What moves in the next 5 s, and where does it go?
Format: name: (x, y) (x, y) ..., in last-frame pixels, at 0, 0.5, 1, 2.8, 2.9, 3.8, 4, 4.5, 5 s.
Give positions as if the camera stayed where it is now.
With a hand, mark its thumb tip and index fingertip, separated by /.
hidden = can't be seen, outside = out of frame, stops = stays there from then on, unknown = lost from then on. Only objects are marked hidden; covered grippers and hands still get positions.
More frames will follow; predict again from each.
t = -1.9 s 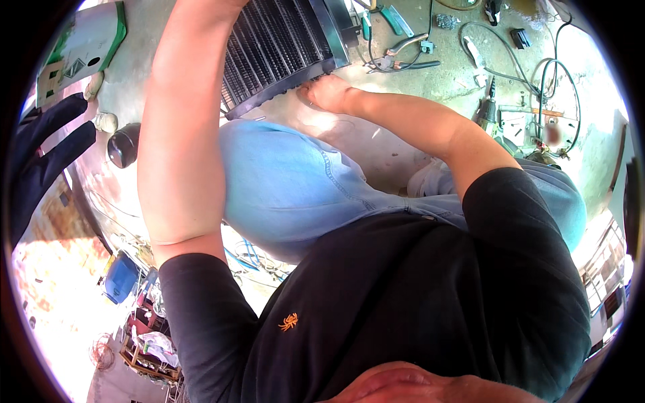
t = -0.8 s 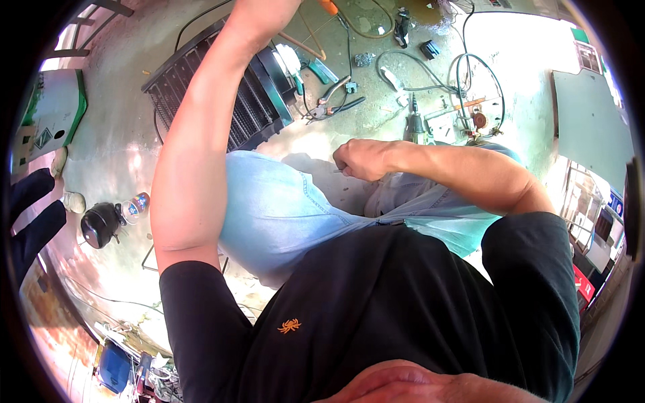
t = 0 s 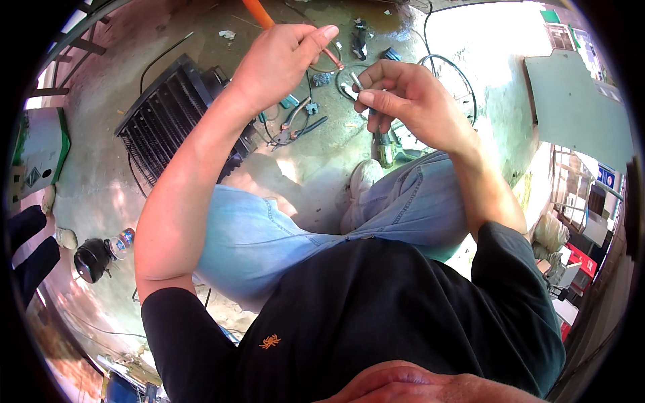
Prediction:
long curved copper tube: (331, 56) (335, 61) (333, 62) (273, 77) (269, 77) outside outside outside hidden
left hand: (335, 30)/(314, 61) (341, 40)/(319, 61) (338, 38)/(315, 63) (281, 37)/(258, 80) (273, 38)/(250, 82) (104, 80)/(122, 61) (126, 49)/(137, 39) (403, 69)/outside (472, 13)/(461, 1)
right hand: (363, 96)/(362, 96) (361, 99)/(361, 103) (357, 94)/(357, 100) (352, 4)/outside (339, 1)/outside outside outside outside outside

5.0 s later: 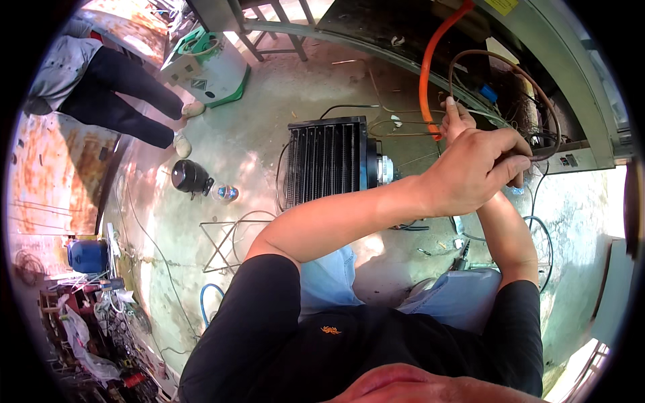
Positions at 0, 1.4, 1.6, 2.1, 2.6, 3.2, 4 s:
long curved copper tube: (529, 78) (435, 173) (423, 177) (431, 177) (429, 176) (415, 180) (403, 194)
left hand: (520, 165)/(520, 157) (410, 251)/(395, 237) (404, 255)/(396, 243) (410, 250)/(399, 239) (414, 252)/(396, 243) (404, 253)/(389, 245) (285, 192)/(294, 197)
right hand: (447, 101)/(441, 108) (394, 121)/(395, 138) (391, 122)/(390, 138) (396, 130)/(390, 119) (410, 116)/(399, 107) (390, 140)/(406, 121) (384, 143)/(403, 147)

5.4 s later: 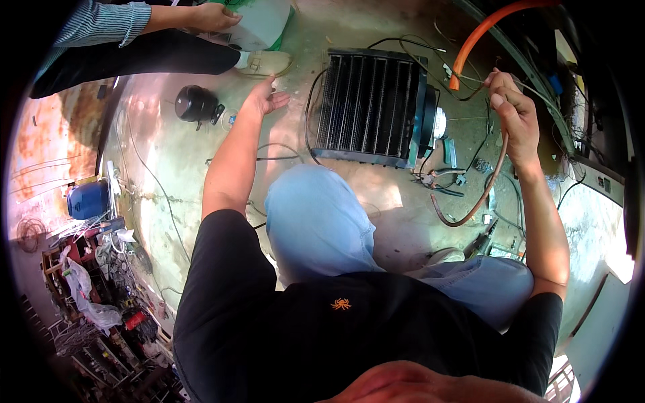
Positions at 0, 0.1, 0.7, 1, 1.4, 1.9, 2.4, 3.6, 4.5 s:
long curved copper tube: (503, 153) (505, 159) (508, 160) (508, 161) (486, 151) (489, 131) (505, 91) (543, 96) (553, 94)
translucent yellowish hose: outside outside outside (379, 53) (527, 145) (568, 169) (507, 89) (503, 66) (477, 85)
left hand: (273, 73)/(273, 88) (282, 68)/(284, 84) (272, 42)/(286, 43) (338, 75)/(360, 83) (427, 122)/(438, 149) (451, 120)/(441, 156) (429, 104)/(441, 136) (434, 114)/(440, 79) (444, 134)/(447, 129)
right hand: (491, 100)/(499, 110) (496, 103)/(504, 114) (498, 97)/(507, 113) (505, 72)/(497, 85) (510, 60)/(505, 81) (502, 54)/(501, 83) (431, 194)/(455, 173) (479, 188)/(494, 182) (479, 180)/(501, 171)

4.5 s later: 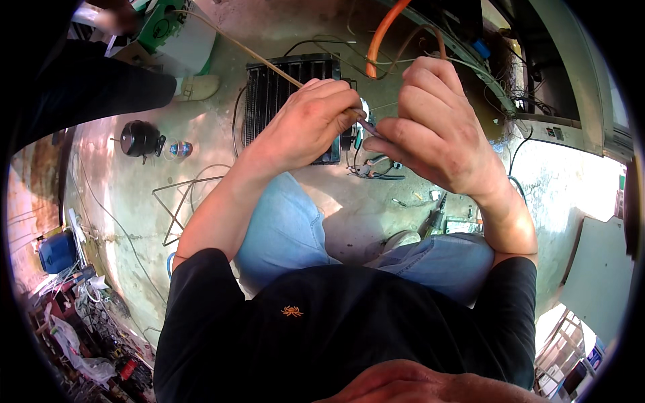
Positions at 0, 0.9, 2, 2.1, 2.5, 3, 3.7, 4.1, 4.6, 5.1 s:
long curved copper tube: (440, 42) (439, 49) (429, 45) (431, 46) (425, 39) (423, 38) (428, 51) (428, 51) (427, 47) (421, 40)
left hand: (348, 117)/(350, 112) (358, 139)/(353, 128) (357, 145)/(357, 137) stops
right hand: (380, 149)/(398, 132) (380, 152)/(382, 139) (383, 157)/(390, 148) (385, 156)/(391, 148) (381, 155)/(390, 147) (381, 153)/(390, 145) (384, 158)/(387, 147) (386, 159)/(397, 153) (385, 157)/(396, 150) (382, 156)/(390, 145)

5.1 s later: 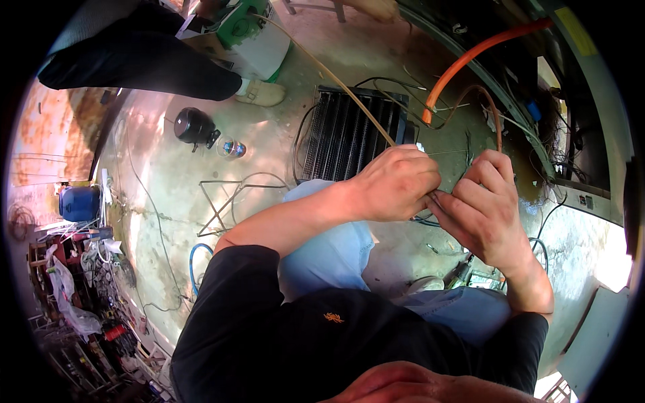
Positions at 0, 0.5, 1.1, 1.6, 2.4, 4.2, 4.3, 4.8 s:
right hand: (441, 209)/(452, 203) (441, 212)/(451, 207) (448, 222)/(457, 218) (443, 216)/(455, 214) (443, 216)/(454, 213) (440, 208)/(453, 209) stops

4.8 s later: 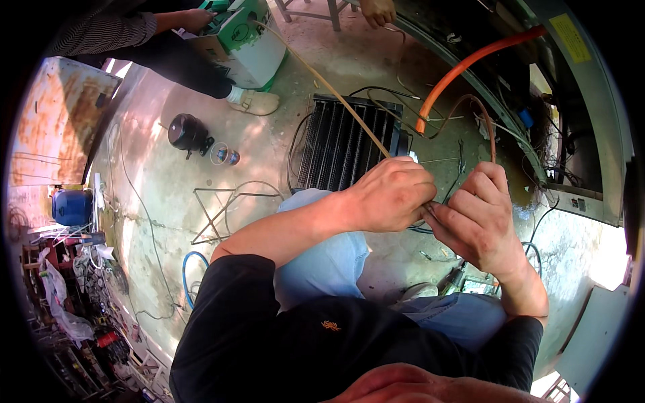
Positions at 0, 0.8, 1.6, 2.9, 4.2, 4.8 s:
long curved copper tube: (489, 123) (488, 123) (481, 127) (485, 133) (573, 172) (552, 182)
translucent yellowish hose: (335, 92) (333, 88) (454, 119) (366, 91) (445, 113) (276, 48)
left hand: (417, 208)/(420, 199) (415, 209)/(420, 198) (409, 200)/(421, 190) (411, 205)/(414, 198) (364, 113)/(355, 118) (184, 23)/(200, 29)
right hand: (435, 217)/(448, 215) (436, 219)/(446, 215) (430, 229)/(436, 220) (437, 228)/(446, 223) (536, 247)/(548, 239) (553, 234)/(556, 216)

